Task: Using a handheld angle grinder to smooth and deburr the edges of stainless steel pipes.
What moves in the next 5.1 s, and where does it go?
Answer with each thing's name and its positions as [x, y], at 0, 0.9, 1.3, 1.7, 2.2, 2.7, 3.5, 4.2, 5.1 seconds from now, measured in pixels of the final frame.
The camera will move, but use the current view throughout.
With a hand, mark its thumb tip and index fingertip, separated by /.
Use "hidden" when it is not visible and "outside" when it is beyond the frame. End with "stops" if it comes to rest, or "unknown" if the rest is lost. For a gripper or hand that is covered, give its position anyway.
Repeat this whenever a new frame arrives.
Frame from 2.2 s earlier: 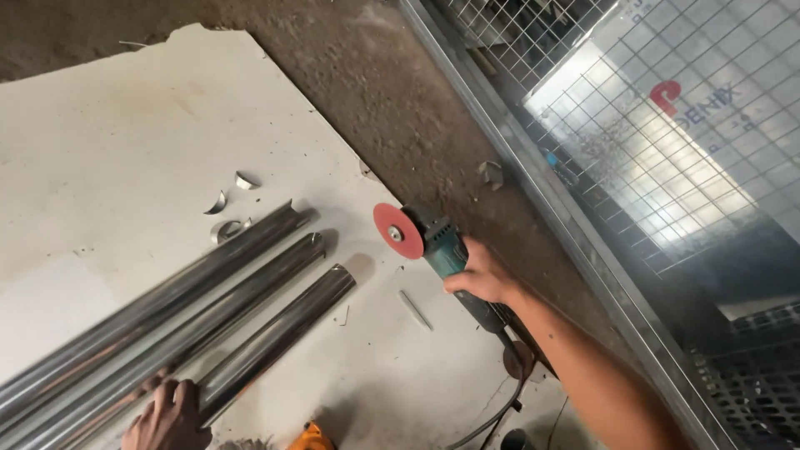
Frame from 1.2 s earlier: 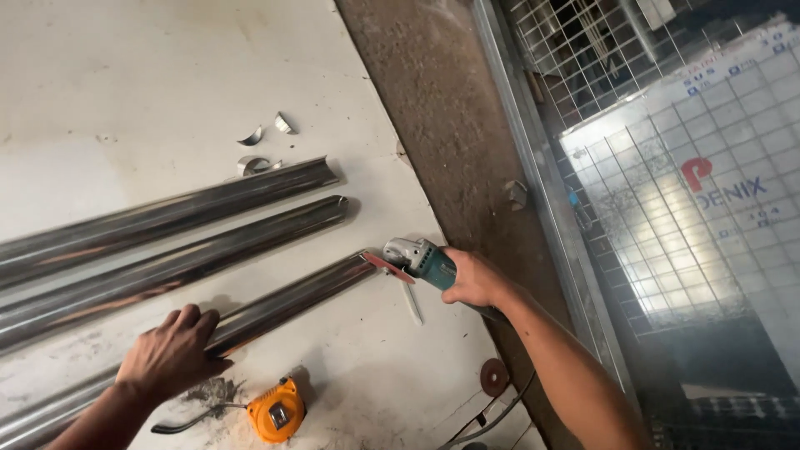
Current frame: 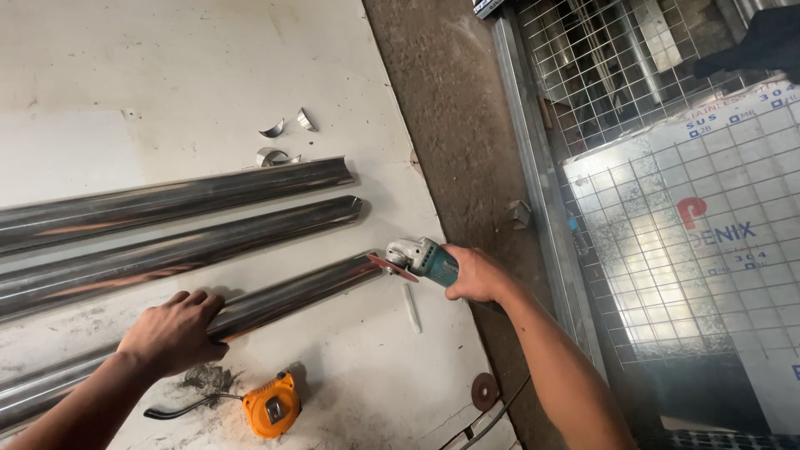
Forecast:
green angle grinder with red disc: [439, 265] [438, 265] [435, 265] [435, 264] [437, 268] [430, 265] [428, 271] [426, 275] [431, 296]
right hand: [452, 295]/[439, 264] [440, 303]/[436, 253] [438, 298]/[431, 255] [444, 295]/[437, 263] [446, 296]/[438, 268] [435, 299]/[429, 261] [436, 302]/[439, 281] [432, 306]/[438, 285] [429, 325]/[436, 306]

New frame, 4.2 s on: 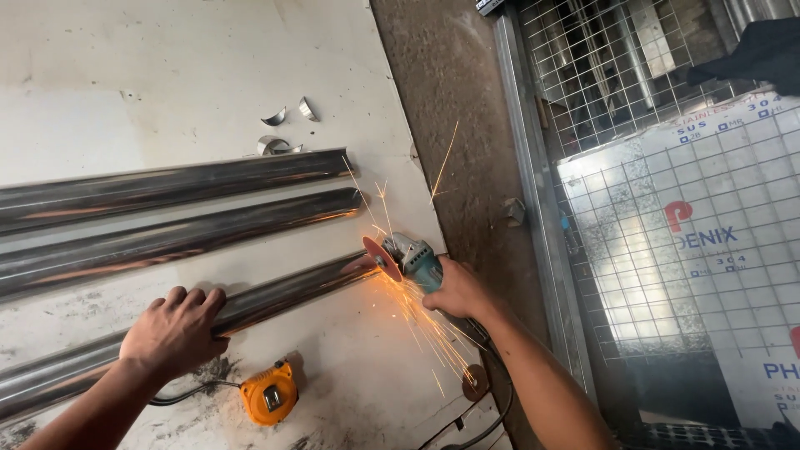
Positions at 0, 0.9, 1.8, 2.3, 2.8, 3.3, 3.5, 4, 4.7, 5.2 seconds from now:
green angle grinder with red disc: [425, 273] [430, 294] [428, 296] [427, 295] [425, 293] [430, 294] [433, 300] [441, 291] [437, 299] [437, 299]
stainless steel pipe: [206, 323] [214, 327] [214, 325] [213, 326] [214, 325] [215, 326] [224, 329] [245, 314] stops
left hand: [224, 342]/[219, 297] [225, 349]/[227, 295] [228, 350]/[228, 294] [230, 352]/[227, 295] [229, 349]/[227, 294] [231, 349]/[227, 297] [236, 352]/[236, 299] [250, 334]/[255, 290] stops
right hand: [430, 304]/[436, 283] [427, 322]/[434, 304] [426, 326]/[434, 309] [420, 315]/[428, 304] [421, 324]/[428, 302] [423, 326]/[433, 308] [425, 329]/[434, 310] [432, 320]/[443, 305] [429, 325]/[439, 310] [429, 326]/[439, 312]

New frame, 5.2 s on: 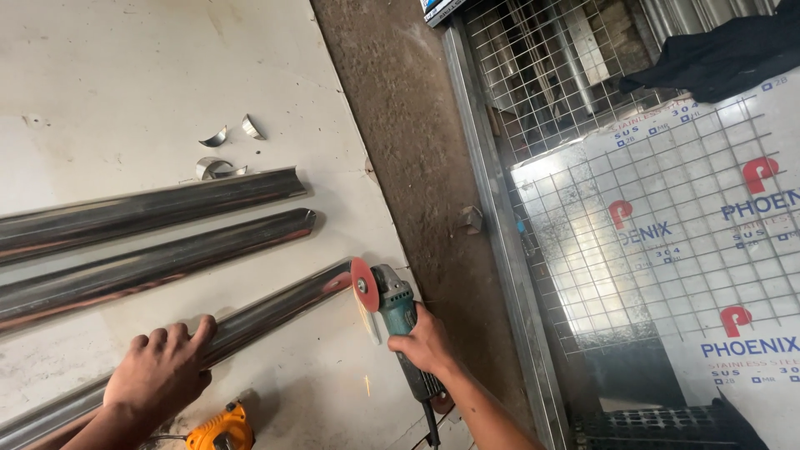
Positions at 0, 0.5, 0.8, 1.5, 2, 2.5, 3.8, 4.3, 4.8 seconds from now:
green angle grinder with red disc: [400, 316] [398, 312] [398, 316] [401, 322] [398, 325] [397, 324] [398, 336] [383, 342] [384, 338]
stainless steel pipe: [198, 351] [194, 351] [192, 352] [199, 355] [200, 355] [200, 354] hidden hidden [214, 351]
left hand: [201, 372]/[202, 327] [206, 373]/[202, 327] [206, 371]/[204, 327] [213, 377]/[206, 326] stops
right hand: [394, 346]/[402, 329] [393, 343]/[400, 325] [391, 344]/[401, 329] [390, 352]/[401, 334] [388, 355]/[398, 337] [388, 354]/[396, 337] [378, 359]/[395, 337] [368, 366]/[386, 339] [370, 363]/[381, 349]

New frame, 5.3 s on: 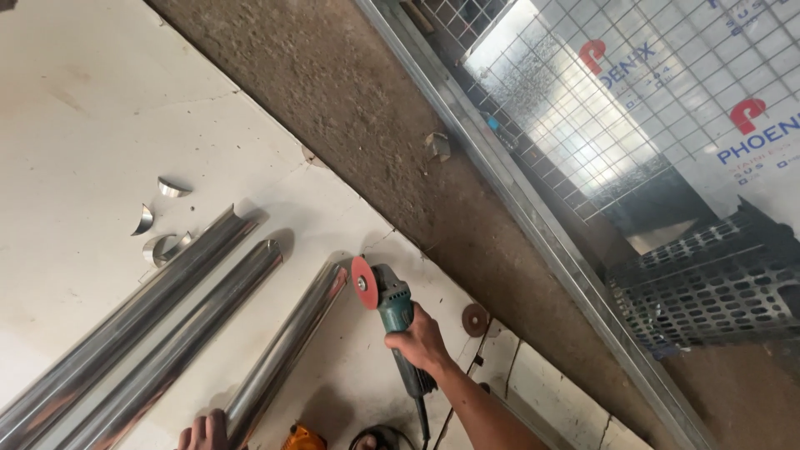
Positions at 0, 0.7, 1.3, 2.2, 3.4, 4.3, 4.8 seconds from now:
green angle grinder with red disc: [398, 314] [392, 314] [391, 314] [388, 310] [388, 302] stops
left hand: [221, 435]/[223, 426] [236, 449]/[218, 424] outside/[221, 428] outside/[221, 428] outside/[220, 428] stops
right hand: [390, 343]/[397, 325] [387, 344]/[395, 326] [386, 343]/[394, 325] [380, 337]/[391, 318] [384, 331]/[397, 316] [381, 325]/[388, 308] [384, 331]/[391, 313]

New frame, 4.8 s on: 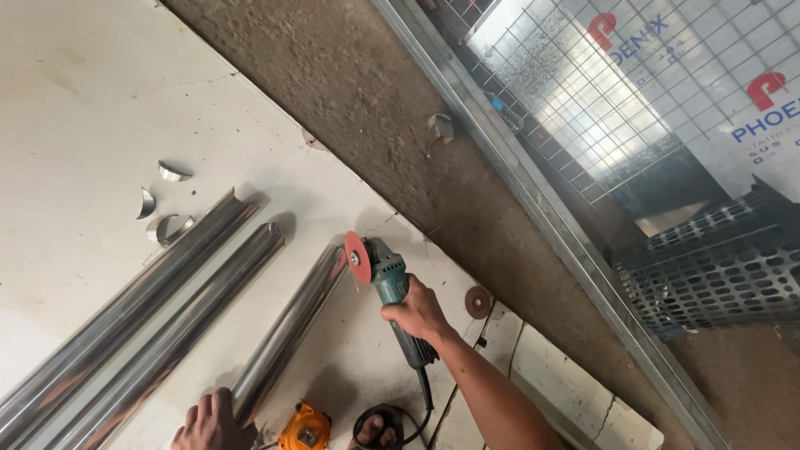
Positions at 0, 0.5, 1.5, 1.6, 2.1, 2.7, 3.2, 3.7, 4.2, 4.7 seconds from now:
green angle grinder with red disc: [392, 286] [391, 287] [441, 285] [458, 277] [462, 228] [416, 219] [434, 225] [436, 240] [427, 234] [419, 243]
stainless steel pipe: [265, 366] [265, 368] [254, 372] [217, 367] [241, 380] [232, 407] [246, 403] [261, 410] [216, 407] [235, 416]
left hand: [243, 427]/[229, 405] [248, 425]/[227, 404] [217, 431]/[222, 391] [217, 414]/[192, 392] [224, 449]/[191, 412] outside outside/[203, 425] outside [201, 447]/[174, 414] [230, 449]/[206, 427]
right hand: [387, 315]/[393, 297] [387, 317]/[395, 301] [427, 317]/[437, 303] [446, 311]/[454, 286] [459, 265]/[465, 250] [417, 243]/[422, 234] [445, 253]/[447, 232] [444, 268]/[446, 250] [434, 261]/[441, 246] [429, 272]/[439, 253]

